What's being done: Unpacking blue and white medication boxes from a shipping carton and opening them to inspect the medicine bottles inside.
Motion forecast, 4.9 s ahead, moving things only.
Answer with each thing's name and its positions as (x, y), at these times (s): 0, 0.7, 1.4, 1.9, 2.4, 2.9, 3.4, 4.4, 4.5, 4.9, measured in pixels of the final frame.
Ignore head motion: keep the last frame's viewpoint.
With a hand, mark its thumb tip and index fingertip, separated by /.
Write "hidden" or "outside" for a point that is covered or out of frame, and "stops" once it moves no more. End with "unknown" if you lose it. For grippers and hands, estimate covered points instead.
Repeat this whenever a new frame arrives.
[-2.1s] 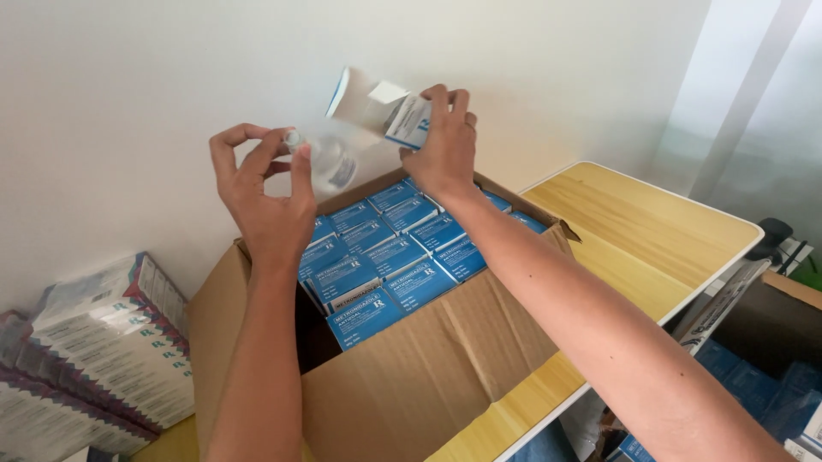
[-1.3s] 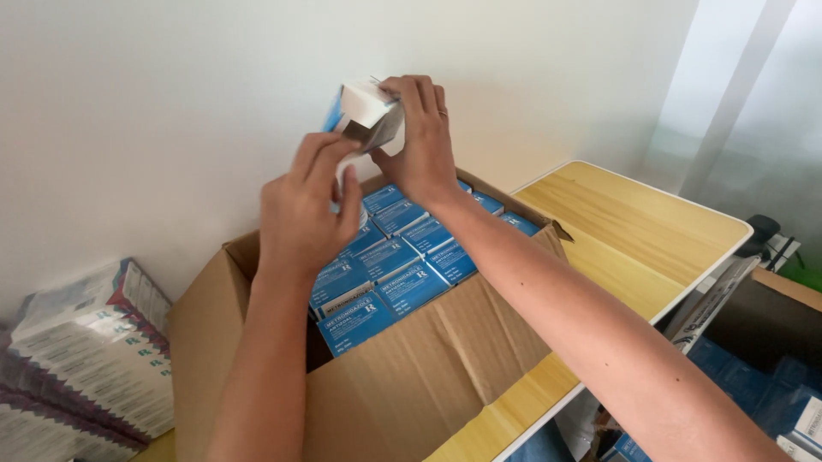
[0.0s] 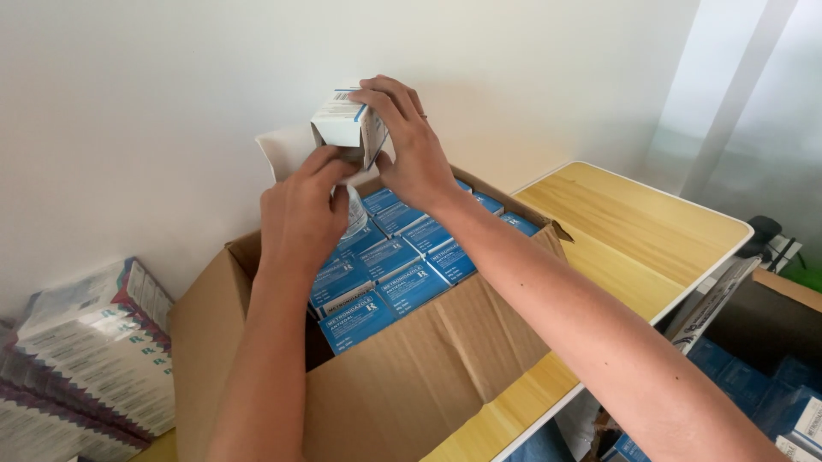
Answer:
opened blue and white medication box: (352, 124) (382, 122) (394, 142) (395, 160) (382, 143) (405, 147) stops
clear medicine bottle: (353, 212) (353, 212) (353, 212) (353, 212) (320, 193) (307, 173) (308, 150) (300, 163) (303, 167) (326, 162)
folded paper leaflet: hidden (335, 143) (376, 226) (346, 218) stops
left hand: (340, 183)/(354, 170) (337, 160)/(332, 155) (355, 194)/(364, 215) (326, 174)/(300, 155) (305, 170)/(293, 167) (284, 152)/(279, 147) (283, 157)/(279, 152) (320, 177)/(261, 140) (322, 178)/(269, 145) (304, 169)/(295, 157)
right hand: (380, 154)/(349, 98) (386, 156)/(385, 92) (378, 174)/(424, 115) (380, 141)/(423, 101) (367, 143)/(375, 108) (317, 214)/(302, 138) (324, 167)/(319, 122) (321, 204)/(307, 134) (320, 210)/(310, 138) (322, 191)/(332, 135)

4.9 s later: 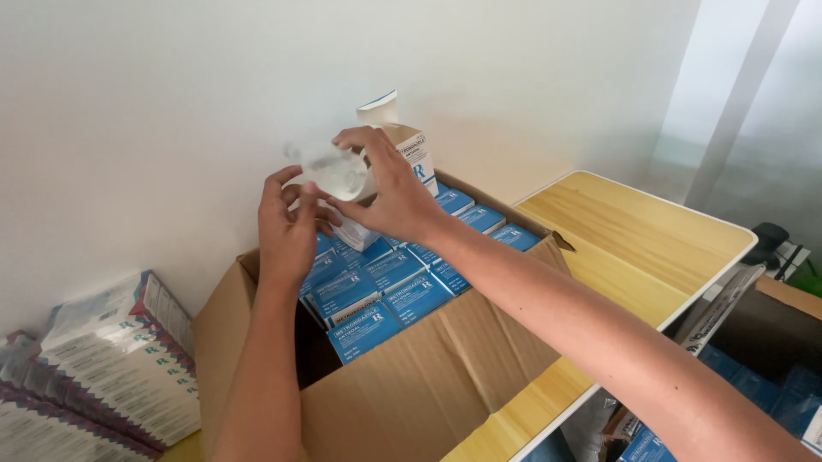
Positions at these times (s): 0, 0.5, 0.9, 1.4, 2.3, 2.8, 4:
opened blue and white medication box: (412, 160) (412, 160) (396, 162) (375, 155) (350, 168) (372, 153) (369, 216)
clear medicine bottle: (334, 175) (291, 175) (287, 169) (299, 164) (330, 173) (359, 137) hidden
folded paper leaflet: (355, 232) (355, 232) (355, 232) (355, 232) (355, 232) (355, 232) (309, 154)
left hand: (313, 181)/(304, 169) (301, 182)/(265, 154) (308, 177)/(260, 150) (319, 179)/(268, 147) (339, 181)/(309, 148) (328, 181)/(316, 159) (325, 180)/(293, 152)
right hand: (330, 202)/(339, 147) (345, 195)/(338, 161) (384, 161)/(407, 115) (373, 181)/(371, 119) (348, 199)/(328, 139) (347, 179)/(358, 116) (339, 177)/(361, 103)

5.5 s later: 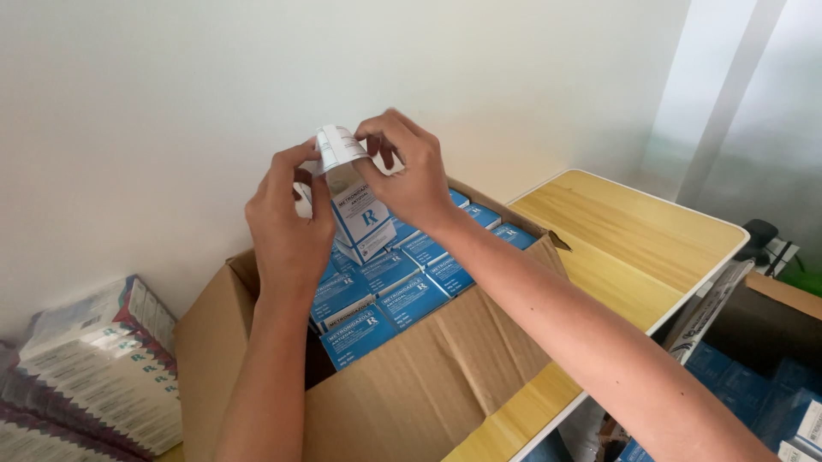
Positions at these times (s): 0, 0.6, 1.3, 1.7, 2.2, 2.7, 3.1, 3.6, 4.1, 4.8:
folded paper leaflet: (338, 146) (336, 147) (330, 170) hidden hidden hidden hidden hidden hidden hidden
left hand: (319, 177)/(316, 149) (337, 180)/(311, 148) (320, 186)/(306, 169) (309, 183)/(314, 176) (304, 194)/(320, 191) (309, 194)/(324, 194) (307, 195)/(323, 194) (308, 192)/(324, 193) (306, 195)/(323, 189) (317, 184)/(309, 170)
right hand: (352, 157)/(359, 144) (350, 154)/(351, 132) (350, 161)/(335, 152) (348, 167)/(335, 163) (356, 176)/(348, 183) (355, 177)/(344, 184) (354, 177)/(345, 178) (356, 176)/(351, 179) (356, 179)/(338, 169) (355, 181)/(336, 185)

